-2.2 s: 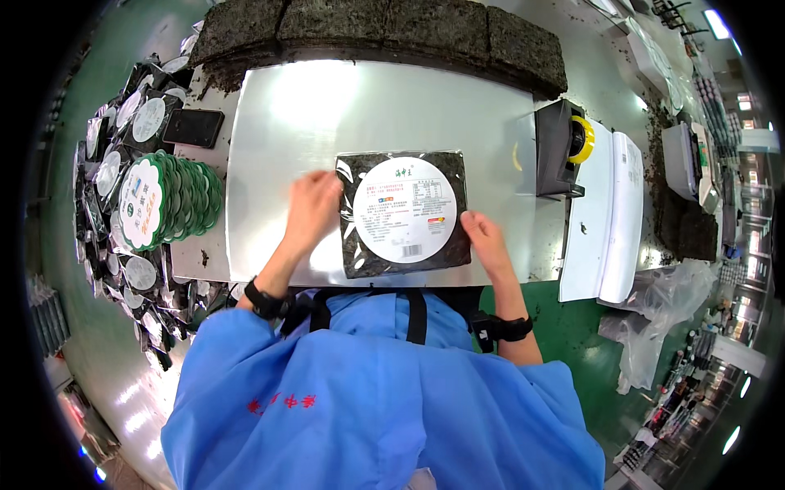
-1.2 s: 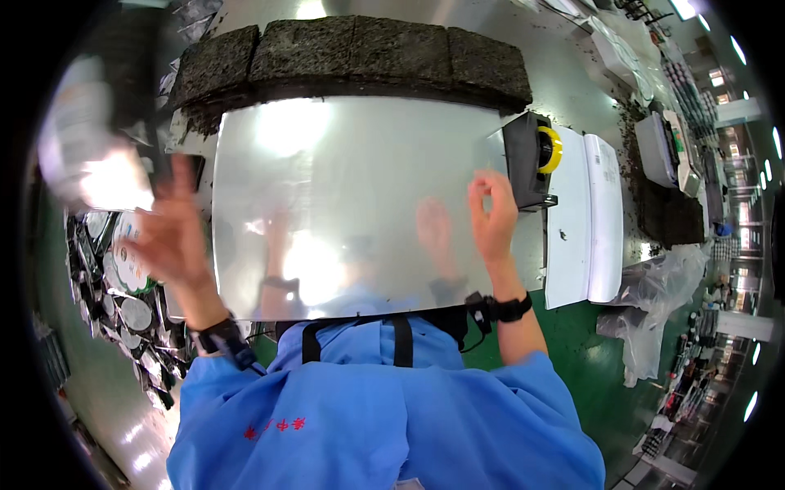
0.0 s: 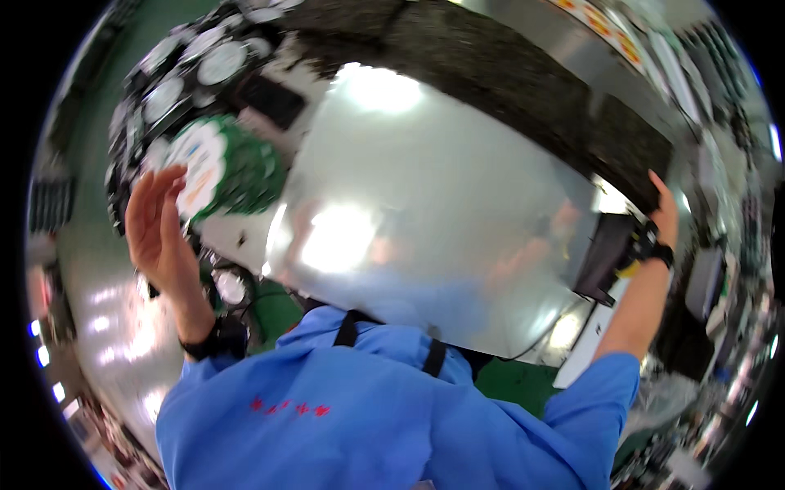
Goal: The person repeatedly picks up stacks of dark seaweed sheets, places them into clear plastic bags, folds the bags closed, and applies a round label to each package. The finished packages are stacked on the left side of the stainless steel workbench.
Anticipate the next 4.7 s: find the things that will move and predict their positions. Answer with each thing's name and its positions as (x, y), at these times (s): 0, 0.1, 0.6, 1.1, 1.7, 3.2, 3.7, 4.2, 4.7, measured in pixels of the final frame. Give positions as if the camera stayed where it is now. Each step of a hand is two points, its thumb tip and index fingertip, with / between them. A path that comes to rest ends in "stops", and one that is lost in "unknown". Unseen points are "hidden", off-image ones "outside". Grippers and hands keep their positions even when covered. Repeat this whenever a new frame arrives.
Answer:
square stack of dark seaweed sheets: (629, 145) (639, 155) (612, 183) (579, 210) (581, 221) (531, 242) (515, 221) (527, 217) (469, 217)
green-edged scalloped label card: (199, 169) (199, 169) (187, 176) (188, 173) (452, 228) (468, 270) (468, 270) (468, 270) hidden
left hand: (171, 201)/(157, 169) (155, 205)/(149, 186) (213, 203)/(209, 192) (184, 202)/(184, 194) (461, 191)/(459, 188) (463, 250)/(455, 261) (443, 256)/(444, 262) (256, 229)/(262, 228) (244, 227)/(239, 207)
right hand: (649, 193)/(650, 173) (661, 194)/(661, 180) (645, 231)/(635, 218) (613, 255)/(606, 241) (608, 266)/(598, 257) (551, 270)/(548, 265) (547, 257)/(536, 249) (560, 257)/(549, 246) (502, 246)/(506, 242)

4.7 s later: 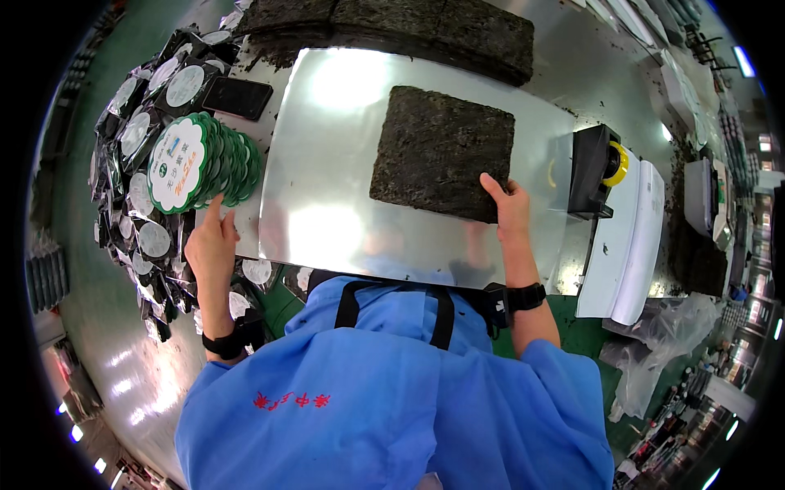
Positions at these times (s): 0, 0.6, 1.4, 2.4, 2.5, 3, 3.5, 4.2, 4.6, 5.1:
clear plastic wrapping sheet: hidden (428, 169) (436, 172) (442, 153) (440, 157) (409, 160) (403, 162) (451, 161) stops
left hand: (233, 213)/(225, 197) (445, 173)/(444, 122) (443, 175)/(443, 124) (493, 172)/(488, 166) (498, 149)/(485, 140) (318, 61)/(315, 53) (288, 128)/(283, 129) (449, 181)/(450, 181) (439, 195)/(453, 174) (440, 197)/(452, 175)
right hand: (484, 176)/(488, 177) (478, 180)/(490, 180) (517, 269)/(525, 257) (416, 190)/(423, 158) (414, 193)/(421, 159) (415, 187)/(423, 146) (413, 184)/(422, 145) (461, 185)/(474, 131) (605, 217)/(607, 216) (607, 214)/(601, 212)

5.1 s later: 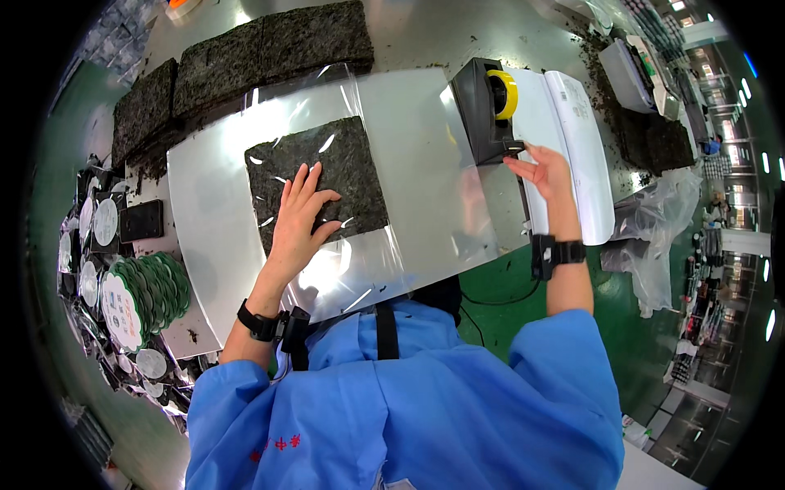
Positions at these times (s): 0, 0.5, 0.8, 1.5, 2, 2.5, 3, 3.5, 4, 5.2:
square stack of dark seaweed sheets: (319, 184) (316, 186) (319, 185) (318, 189) (312, 216) (318, 230) (330, 240) (327, 236) (331, 224) (297, 192)
clear plastic wrapping sheet: (321, 187) (319, 192) (320, 191) (318, 189) (312, 216) (318, 230) (328, 233) (328, 239) (331, 227) (301, 196)
left hand: (335, 225)/(334, 199) (338, 225)/(324, 171) (339, 223)/(314, 160) (273, 165)/(235, 131) (294, 260)/(292, 238) (299, 268)/(308, 250) (294, 221)/(297, 210) (314, 268)/(342, 230) (302, 236)/(325, 198) (274, 199)/(273, 156)
right hand: (526, 148)/(519, 149) (435, 175)/(435, 179) (349, 174)/(374, 165) (354, 142)/(367, 100) (368, 234)/(348, 230) (356, 249)/(340, 214) (379, 199)/(384, 177) (388, 205)/(368, 201) (362, 212)/(361, 174) (325, 191)/(336, 206)

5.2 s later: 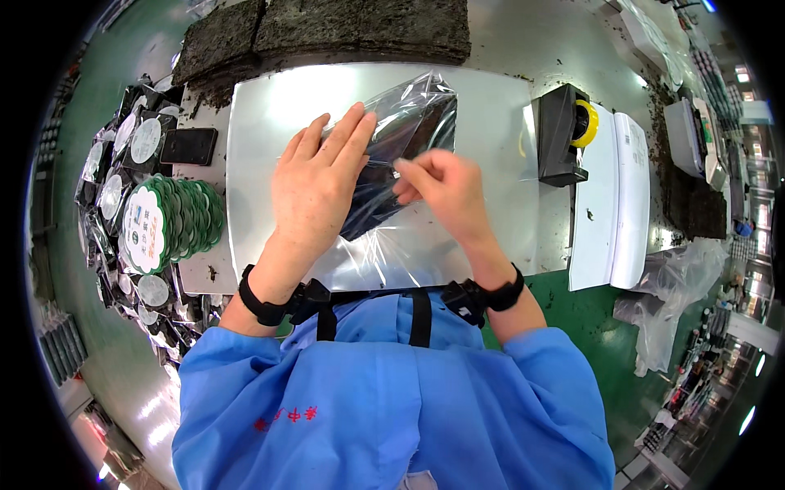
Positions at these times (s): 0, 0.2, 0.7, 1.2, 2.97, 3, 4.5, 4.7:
square stack of dark seaweed sheets: (383, 157) (381, 153) (434, 130) (366, 137) (375, 145) (375, 146) (372, 174) (376, 176)
clear plastic wrapping sheet: (383, 162) (381, 160) (434, 135) (374, 130) (373, 130) (373, 131) (372, 174) (376, 174)
left hand: (354, 157)/(371, 114) (368, 157)/(361, 112) (404, 151)/(390, 48) (324, 171)/(288, 113) (353, 201)/(349, 195) (339, 208)/(334, 201) (342, 214)/(296, 173) (342, 218)/(295, 187)
right hand: (406, 164)/(410, 182) (406, 183)/(431, 181) (491, 157)/(496, 76) (562, 185)/(540, 109) (430, 164)/(453, 116) (429, 164)/(453, 116) (437, 197)/(453, 167) (438, 198)/(450, 176)

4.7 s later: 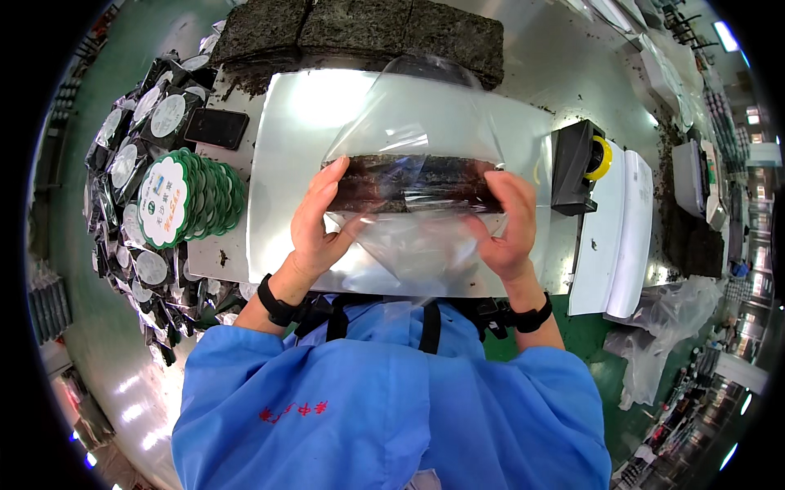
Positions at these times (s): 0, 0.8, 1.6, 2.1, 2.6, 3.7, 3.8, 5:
square stack of dark seaweed sheets: (413, 184) (429, 195) (429, 199) (429, 207) (434, 199) (444, 144) (444, 143) (429, 136)
clear plastic wrapping sheet: (413, 181) (429, 195) (429, 193) (429, 198) (434, 199) (444, 144) (444, 143) (429, 136)
left hand: (371, 220)/(339, 181) (405, 229)/(422, 213) (402, 226)/(412, 193) (398, 179)/(406, 165) (396, 224)/(453, 211) (402, 137)/(429, 110) (406, 138)/(429, 113) (415, 132)/(426, 107)
right hand: (466, 212)/(481, 193) (495, 197)/(490, 166) (471, 222)/(464, 190) (489, 185)/(490, 169) (489, 192)/(479, 191) (595, 197)/(587, 196) (592, 213)/(586, 209) (428, 182)/(443, 200)

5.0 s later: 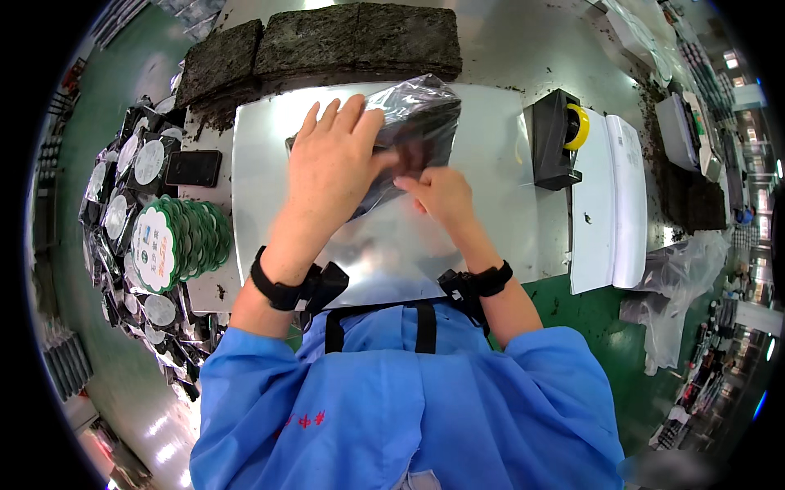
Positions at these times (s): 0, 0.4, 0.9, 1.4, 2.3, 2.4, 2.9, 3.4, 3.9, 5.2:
square stack of dark seaweed sheets: (390, 141) (385, 180) (393, 214) (380, 210) (396, 203) (395, 204) (401, 204) (368, 183) hidden hidden
square stack of dark seaweed sheets: (408, 40) (408, 40) (408, 40) (408, 40) (408, 40) (408, 40) (408, 40) (408, 40) (407, 44) (490, 118)
green-edged scalloped label card: (153, 247) (153, 247) (153, 247) (153, 247) (153, 247) (153, 247) (153, 247) (153, 247) (153, 247) (264, 235)
clear plastic wrapping sheet: (390, 141) (385, 180) (393, 214) (380, 210) (396, 203) (395, 204) (401, 204) (368, 183) hidden hidden
round white printed sticker: hidden (630, 136) (625, 144) (653, 141) (397, 196) (398, 196) (395, 199) (362, 176) hidden hidden
left hand: (372, 141)/(377, 114) (354, 127)/(353, 123) (355, 161)/(357, 151) (311, 159)/(315, 151) (331, 163)/(339, 157) (331, 163)/(339, 157) (335, 165)/(339, 159) (319, 201)/(286, 170) (102, 292)/(89, 281) (228, 229)/(229, 220)
right hand: (401, 186)/(420, 200) (596, 190)/(595, 191) (609, 153)/(612, 148) (673, 163)/(673, 163) (435, 237)/(436, 206) (435, 236)/(436, 206) (373, 225)/(374, 180) (444, 170)/(443, 157) (450, 41)/(459, 51) (545, 148)/(535, 137)

